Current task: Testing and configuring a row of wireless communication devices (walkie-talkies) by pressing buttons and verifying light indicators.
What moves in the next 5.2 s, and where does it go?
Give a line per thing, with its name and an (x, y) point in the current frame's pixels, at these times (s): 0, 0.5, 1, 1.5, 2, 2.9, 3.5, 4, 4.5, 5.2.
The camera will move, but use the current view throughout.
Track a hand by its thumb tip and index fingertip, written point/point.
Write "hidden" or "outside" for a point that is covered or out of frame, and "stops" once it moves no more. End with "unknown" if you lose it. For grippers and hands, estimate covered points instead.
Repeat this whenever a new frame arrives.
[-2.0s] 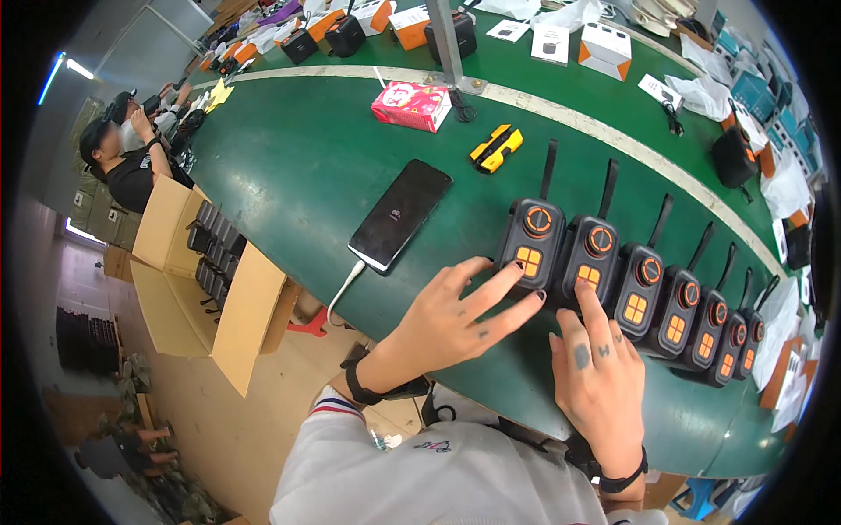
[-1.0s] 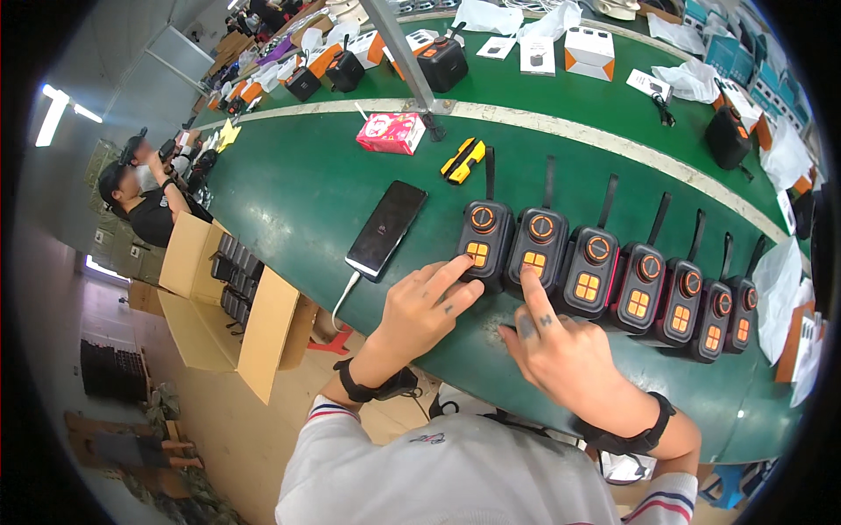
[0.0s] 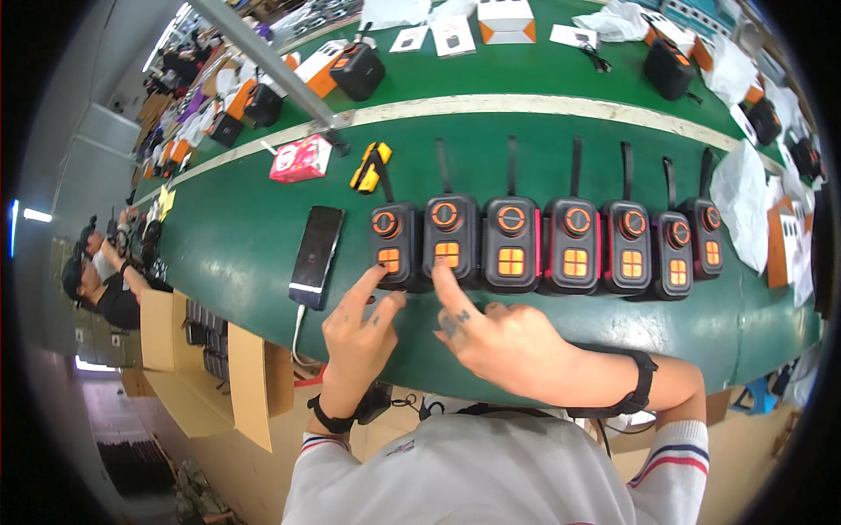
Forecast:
black speaker with orange buttons: (357, 71) (357, 71) (357, 71) (357, 71) (388, 95) (380, 232) (345, 238) (334, 237) (323, 235) (333, 238)
left hand: (382, 305)/(397, 296) (396, 304)/(403, 304) (390, 297)/(398, 297) (395, 89)/(377, 61) (380, 101)/(351, 57) (369, 279)/(336, 256) (351, 279)/(330, 260) (340, 277)/(324, 255) (338, 274)/(321, 255) (349, 279)/(329, 258)
right hand: (458, 330)/(474, 314) (462, 334)/(480, 321) (476, 332)/(483, 323) (602, 316)/(604, 307) (635, 303)/(636, 296) (663, 294)/(659, 292) (742, 260)/(745, 241) (714, 272)/(720, 253) (726, 287)/(728, 264) (715, 284)/(720, 250)

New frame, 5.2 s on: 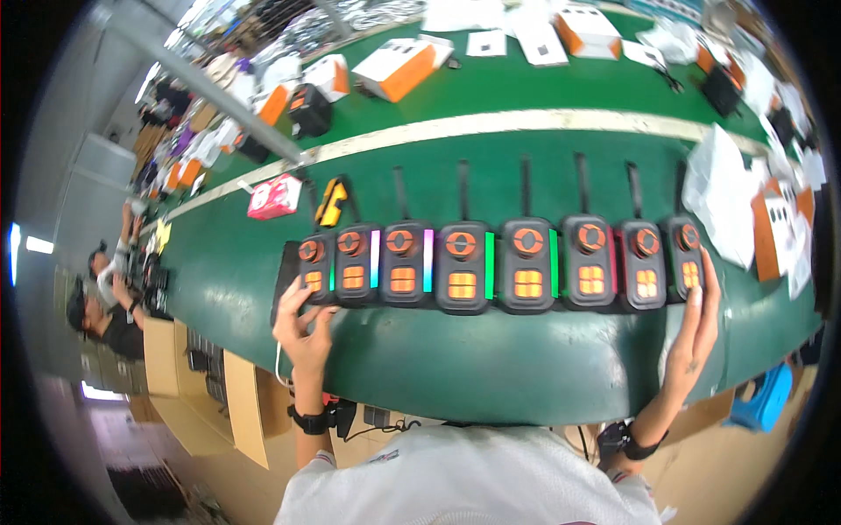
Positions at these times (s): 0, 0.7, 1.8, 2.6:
black speaker with orange buttons: (315, 268) (339, 263) (338, 272) (338, 272)
black speaker with orange buttons: (310, 110) (310, 110) (310, 93) (322, 115)
left hand: (328, 306)/(308, 287) (350, 298)/(321, 278) (318, 111)/(308, 97) (331, 115)/(311, 100)
right hand: (699, 289)/(703, 252) (715, 283)/(720, 251) (715, 291)/(717, 265) (701, 241)/(701, 219)

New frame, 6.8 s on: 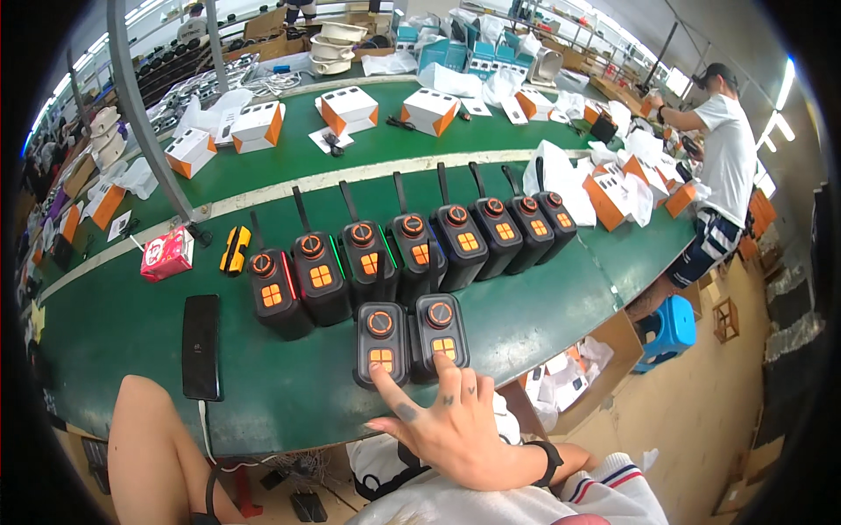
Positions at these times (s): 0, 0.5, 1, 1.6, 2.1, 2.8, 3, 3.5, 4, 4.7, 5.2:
right hand: (375, 420)/(377, 372) (375, 417)/(376, 371) (374, 418)/(375, 371) (388, 409)/(384, 363) (390, 415)/(383, 366) (467, 381)/(469, 343) (461, 388)/(464, 345) (469, 380)/(468, 344) (500, 367)/(482, 343) (503, 339)/(486, 311) (511, 336)/(495, 306)

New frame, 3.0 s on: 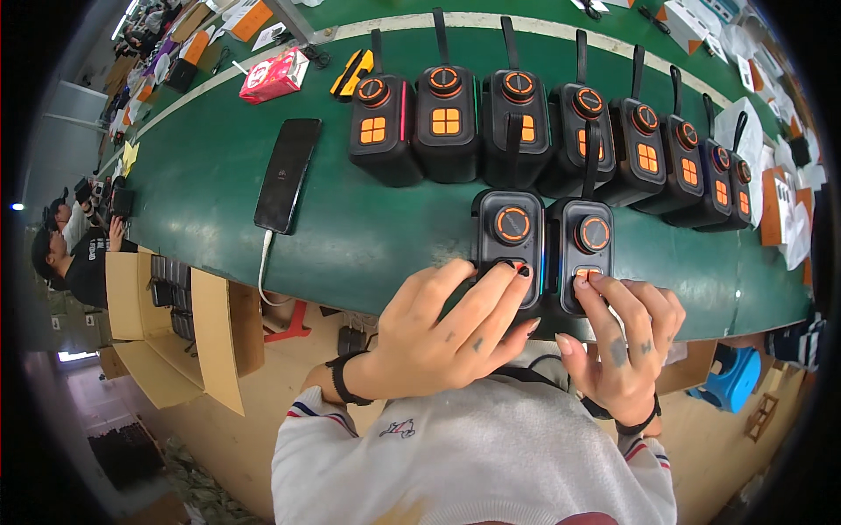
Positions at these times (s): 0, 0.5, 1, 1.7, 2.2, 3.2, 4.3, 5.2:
left hand: (510, 315)/(518, 275) (492, 316)/(511, 287) (444, 267)/(456, 221) (387, 193)/(385, 142) (452, 186)/(460, 126) (461, 189)/(510, 142) (453, 169)/(506, 139) (406, 211)/(474, 165)
right hand: (556, 332)/(587, 284) (569, 330)/(591, 284) (608, 334)/(605, 291) (630, 306)/(630, 257) (639, 305)/(641, 256) (626, 194)/(604, 148) (655, 210)/(647, 159) (693, 231)/(691, 181)

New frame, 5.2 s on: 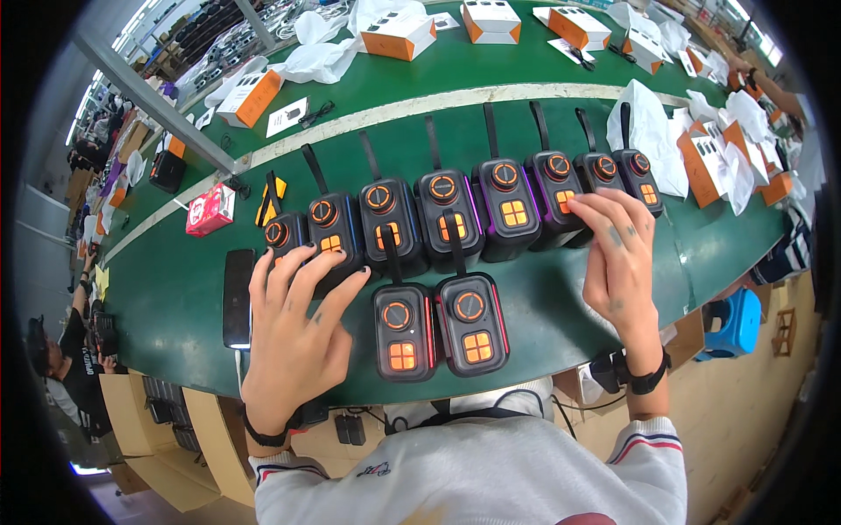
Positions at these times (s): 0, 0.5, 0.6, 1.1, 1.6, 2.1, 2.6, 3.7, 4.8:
left hand: (321, 324)/(358, 276) (313, 339)/(342, 292) (312, 338)/(341, 293) (339, 392)/(367, 357) (377, 405)/(400, 370) (396, 405)/(424, 373) (414, 392)/(441, 373) (434, 379)/(459, 384) (433, 362)/(466, 380)
right hand: (598, 248)/(575, 206) (634, 235)/(622, 195) (632, 235)/(620, 194) (657, 231)/(645, 195) (675, 226)/(663, 198) (653, 250)/(639, 210) (513, 373)/(502, 345) (479, 379)/(489, 352) (473, 369)/(482, 343)

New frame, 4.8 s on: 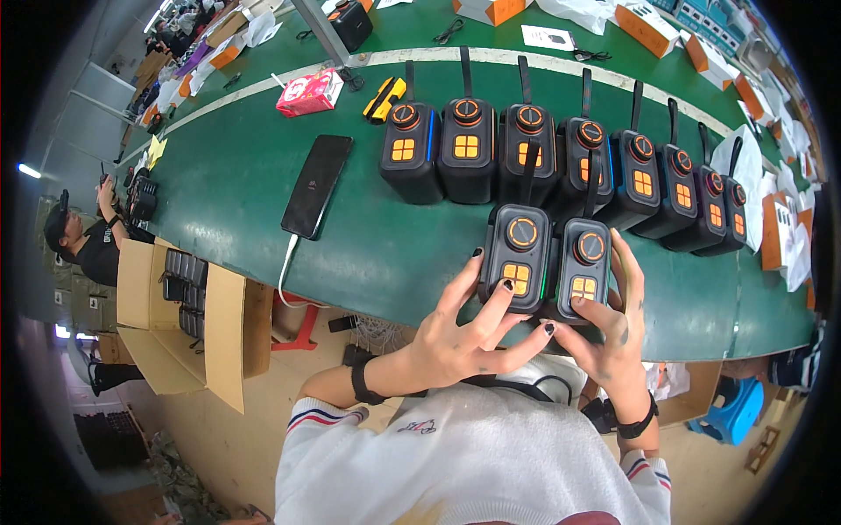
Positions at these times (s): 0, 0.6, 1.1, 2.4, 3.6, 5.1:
black speaker with orange buttons: (582, 269) (583, 271) (582, 272) (584, 273) (573, 299) (531, 5)
black speaker with orange buttons: (516, 257) (515, 258) (514, 258) (516, 259) (507, 284) (496, 5)
black speaker with orange buttons: (350, 25) (350, 25) (350, 25) (350, 25) (350, 25) (334, 51)
left hand: (508, 308)/(548, 331) (511, 313)/(549, 327) (513, 314)/(545, 329) (496, 318)/(524, 328) (504, 339)/(526, 241) (359, 79)/(354, 23)
right hand: (548, 326)/(575, 298) (549, 327)/(572, 298) (548, 328)/(570, 300) (562, 341)/(579, 308) (561, 357)/(581, 254) (686, 157)/(644, 47)

